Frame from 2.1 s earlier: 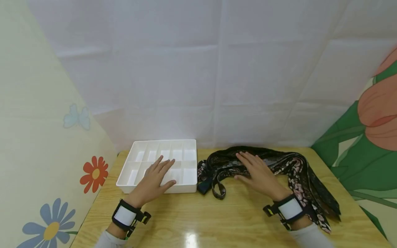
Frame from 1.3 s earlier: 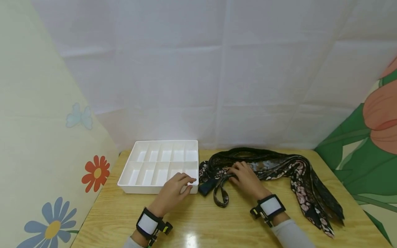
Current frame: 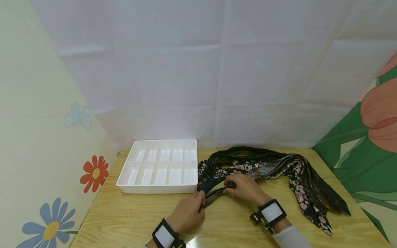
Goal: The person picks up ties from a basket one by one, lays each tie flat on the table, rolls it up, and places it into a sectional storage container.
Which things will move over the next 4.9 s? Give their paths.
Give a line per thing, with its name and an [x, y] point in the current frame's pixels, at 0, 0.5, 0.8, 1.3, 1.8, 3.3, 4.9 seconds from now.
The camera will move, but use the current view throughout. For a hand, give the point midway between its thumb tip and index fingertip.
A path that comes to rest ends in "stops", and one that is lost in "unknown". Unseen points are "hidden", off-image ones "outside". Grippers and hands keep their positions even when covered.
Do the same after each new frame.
brown tie with blue-gray flowers: [263, 172] [244, 184] [243, 184] [239, 185] [234, 187] [220, 202] [218, 206]
left hand: [211, 207] [196, 201] [189, 200] [176, 200] [165, 200] [136, 194] [126, 198]
right hand: [233, 189] [253, 183] [258, 180] [264, 180] [269, 178] [274, 194] unknown

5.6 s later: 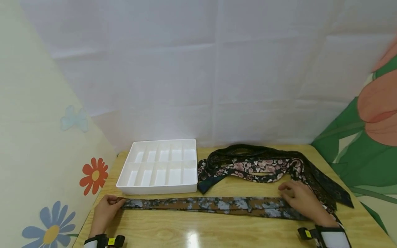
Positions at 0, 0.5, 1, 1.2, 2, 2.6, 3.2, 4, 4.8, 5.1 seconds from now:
brown tie with blue-gray flowers: [217, 205] [221, 205] [222, 205] [224, 205] [223, 206] [211, 206] [236, 205] [238, 206] stops
left hand: [128, 200] [136, 199] [140, 199] [144, 198] [156, 199] [167, 205] [168, 209] [170, 205] [179, 210] [179, 209]
right hand: [285, 195] [248, 210] [248, 209] unknown

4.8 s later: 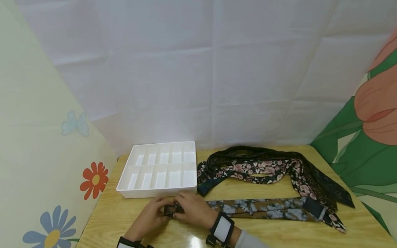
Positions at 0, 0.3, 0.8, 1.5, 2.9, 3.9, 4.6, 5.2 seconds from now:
left hand: [179, 212] [180, 212] [182, 211] [189, 212] [195, 215] [202, 221] stops
right hand: [181, 211] [183, 212] [186, 213] [187, 212] [195, 217] [202, 223] stops

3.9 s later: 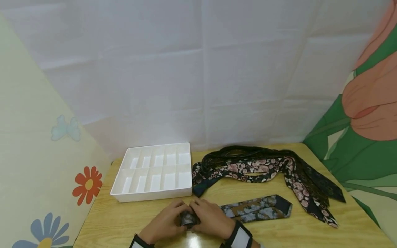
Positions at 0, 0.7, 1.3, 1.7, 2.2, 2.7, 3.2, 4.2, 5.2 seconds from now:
brown tie with blue-gray flowers: [232, 211] [232, 211] [230, 211] [194, 218] [192, 219] [194, 217] [194, 216] [196, 217] [197, 218]
left hand: [197, 222] [198, 222] [199, 220] [200, 221] [201, 222] [201, 220] [202, 218] [206, 219] [206, 220]
right hand: [198, 224] [198, 222] [200, 222] [201, 223] [201, 222] [200, 221] [201, 219] [205, 219] [206, 219]

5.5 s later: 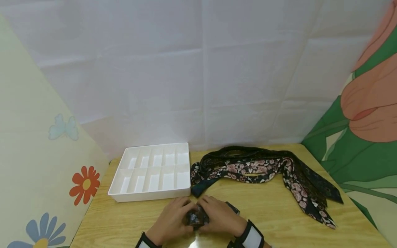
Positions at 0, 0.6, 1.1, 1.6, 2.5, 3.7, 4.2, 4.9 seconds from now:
brown tie with blue-gray flowers: [196, 218] [197, 217] [197, 218] [198, 217] [198, 214] [191, 206] [189, 200] [159, 175]
left hand: [204, 220] [207, 218] [208, 220] [207, 220] [207, 208] [201, 200] [200, 197] [168, 173]
right hand: [204, 220] [206, 219] [206, 220] [206, 220] [206, 219] [202, 204] [201, 198] [196, 177]

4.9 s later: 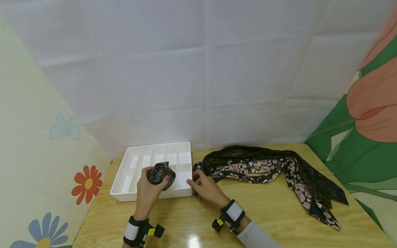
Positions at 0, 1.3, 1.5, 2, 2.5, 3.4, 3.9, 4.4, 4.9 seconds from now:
brown tie with blue-gray flowers: [161, 175] [153, 175] [153, 175] [154, 178] stops
dark navy patterned tie: [258, 150] [258, 150] [258, 150] [258, 150] [258, 151] [251, 155] [243, 166] [221, 177] [207, 181]
left hand: [170, 173] [161, 175] [161, 176] [160, 178] [161, 177] [196, 184] [182, 190] [151, 188] [137, 191]
right hand: [198, 177] [197, 177] [197, 177] [198, 177] [213, 172] [206, 181] [223, 180] [237, 175] [243, 177]

